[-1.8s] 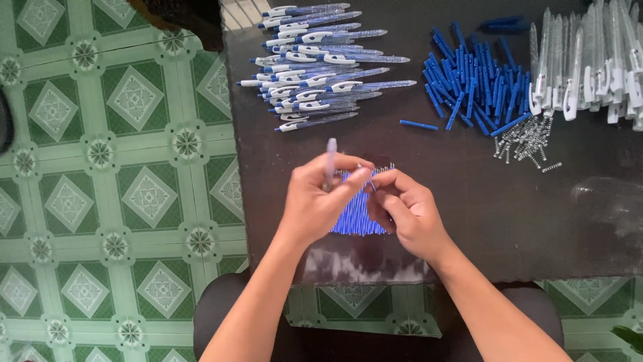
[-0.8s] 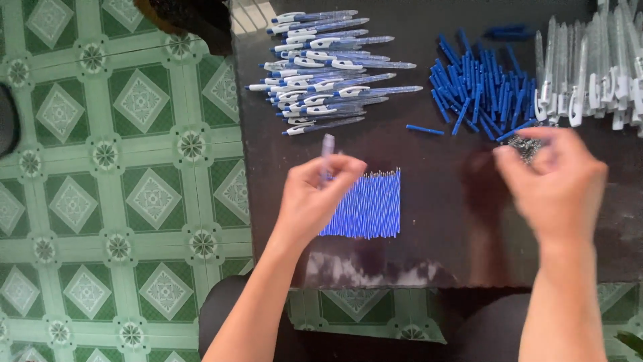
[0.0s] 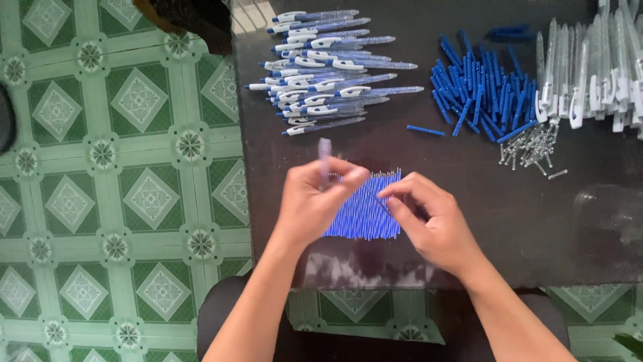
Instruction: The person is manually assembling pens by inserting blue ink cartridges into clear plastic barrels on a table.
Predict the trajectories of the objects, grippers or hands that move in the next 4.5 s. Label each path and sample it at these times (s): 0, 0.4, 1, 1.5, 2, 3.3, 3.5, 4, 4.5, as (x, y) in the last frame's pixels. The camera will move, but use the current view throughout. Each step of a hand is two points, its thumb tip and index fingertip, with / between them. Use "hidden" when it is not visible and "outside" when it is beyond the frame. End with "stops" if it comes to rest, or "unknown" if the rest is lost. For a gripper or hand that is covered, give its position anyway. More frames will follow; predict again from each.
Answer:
clear pen barrel with white clip: (325, 164) (324, 159) (395, 206) (390, 210) (345, 172) (370, 167) (481, 102) hidden hidden
clear pen barrel with white clip: (323, 126) (323, 126) (323, 126) (323, 126) (323, 126) (323, 126) (323, 126) (323, 140) (308, 114)
thin blue ink cartridge: (387, 201) (426, 196) hidden hidden hidden hidden hidden hidden hidden
left hand: (365, 172)/(363, 174) (362, 162)/(358, 145) (414, 221)/(405, 213) (408, 227)/(404, 217) (382, 182)/(378, 180) (367, 169)/(377, 160) (313, 133)/(309, 115) (304, 150)/(308, 139) (311, 143)/(310, 119)
right hand: (388, 196)/(379, 198) (426, 200)/(427, 202) (455, 205)/(399, 175) (464, 198)/(407, 183) (390, 198)/(391, 184) (393, 197)/(387, 190) (474, 146)/(471, 143) outside outside

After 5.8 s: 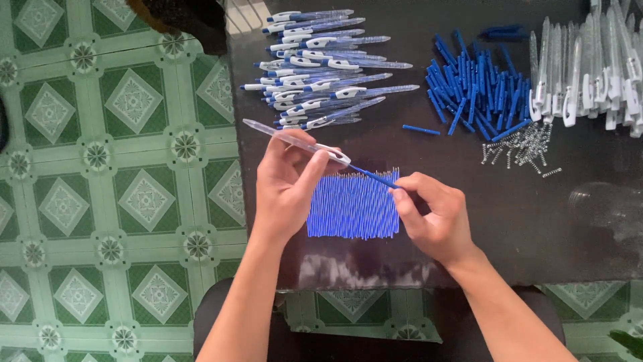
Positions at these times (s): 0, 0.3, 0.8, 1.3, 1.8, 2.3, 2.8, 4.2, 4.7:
clear pen barrel with white clip: (298, 143) (339, 158) (294, 145) (330, 160) (268, 138) (332, 145) (347, 152) (300, 145) (384, 192)
thin blue ink cartridge: hidden hidden (363, 187) (377, 194) (383, 185) (382, 192) hidden (408, 195) hidden
left hand: (325, 154)/(317, 142) (360, 177)/(354, 160) (318, 157)/(315, 143) (350, 176)/(350, 161) (293, 143)/(287, 130) (347, 162)/(345, 162) (363, 170)/(362, 166) (313, 146)/(333, 153) (414, 217)/(402, 203)
right hand: (397, 186)/(391, 194) (386, 194)/(375, 199) (382, 200)/(366, 199) (382, 201)/(365, 190) (390, 191)/(384, 186) (386, 196)/(380, 192) (416, 173)/(418, 159) (406, 200)/(411, 201) (450, 188)/(385, 154)

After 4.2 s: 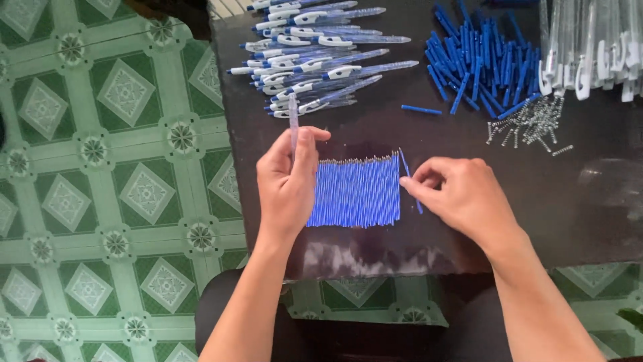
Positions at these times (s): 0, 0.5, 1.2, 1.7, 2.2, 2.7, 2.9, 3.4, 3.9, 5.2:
clear pen barrel with white clip: (293, 133) (385, 179) (323, 136) (343, 146) hidden hidden hidden hidden hidden hidden
clear pen barrel with white clip: (341, 94) (341, 94) (341, 94) (341, 94) (338, 103) (387, 146) (389, 148) (335, 151) (334, 145) (272, 134)
left hand: (307, 133)/(329, 140) (418, 205)/(404, 191) (330, 143)/(351, 129) (353, 145)/(371, 141) (311, 124)/(310, 113) (383, 186)/(382, 168) (385, 196)/(377, 182) (326, 145)/(337, 132) (328, 139)/(332, 134) (266, 128)/(270, 125)
right hand: (409, 186)/(414, 187) (456, 173)/(385, 138) (457, 104)/(464, 112) (371, 175)/(367, 170) outside/(623, 117) (388, 173)/(383, 163) (389, 176)/(383, 173) (381, 181)/(370, 210) (372, 179)/(378, 193) (376, 184)/(363, 184)

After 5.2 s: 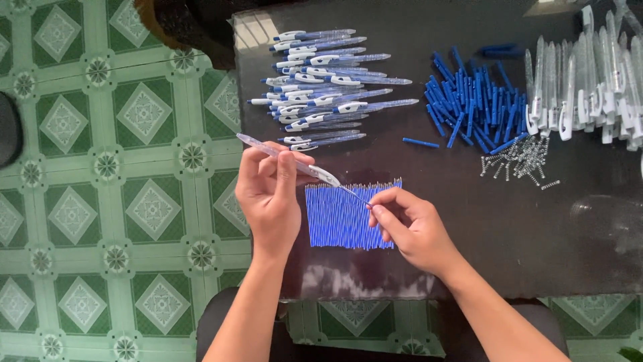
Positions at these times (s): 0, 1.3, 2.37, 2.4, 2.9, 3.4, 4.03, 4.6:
clear pen barrel with white clip: (289, 159) (295, 161) (349, 190) (336, 185) (298, 170) (311, 175) (339, 215) (347, 213)
thin blue ink cartridge: (362, 199) (428, 193) (417, 218) (427, 215) (406, 213) hidden hidden hidden
dark blue pen plunger tube: hidden hidden (455, 193) (463, 192) (435, 203) (425, 206) (421, 207) hidden
left hand: (284, 153)/(287, 150) (330, 164)/(329, 166) (381, 214)/(377, 207) (373, 207)/(368, 201) (340, 176)/(336, 173) (345, 183)/(344, 179) (352, 237)/(345, 238) (358, 233)/(352, 236)
right hand: (379, 208)/(367, 208) (434, 199)/(444, 215) (424, 189)/(421, 194) (430, 189)/(429, 193) (407, 197)/(407, 198) (396, 208)/(406, 203) (394, 205)/(404, 205) (382, 208)/(403, 196)

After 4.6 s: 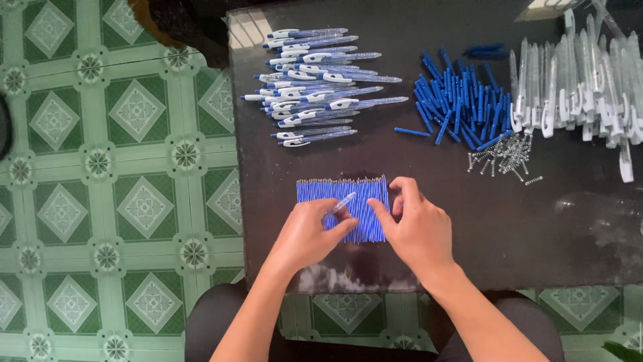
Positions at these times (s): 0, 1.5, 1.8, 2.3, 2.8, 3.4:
clear pen barrel with white clip: (339, 206) (295, 216) (335, 240) (375, 242) (380, 246) (316, 232)
left hand: (349, 226)/(344, 229) (314, 210)/(293, 225) (351, 230)/(330, 240) (382, 236)/(366, 237) (387, 239)/(370, 239) (334, 222)/(312, 231)
right hand: (373, 202)/(393, 191) (366, 211)/(388, 183) (383, 202)/(394, 192) (380, 203)/(390, 192) (385, 211)/(390, 200) (369, 207)/(396, 199)

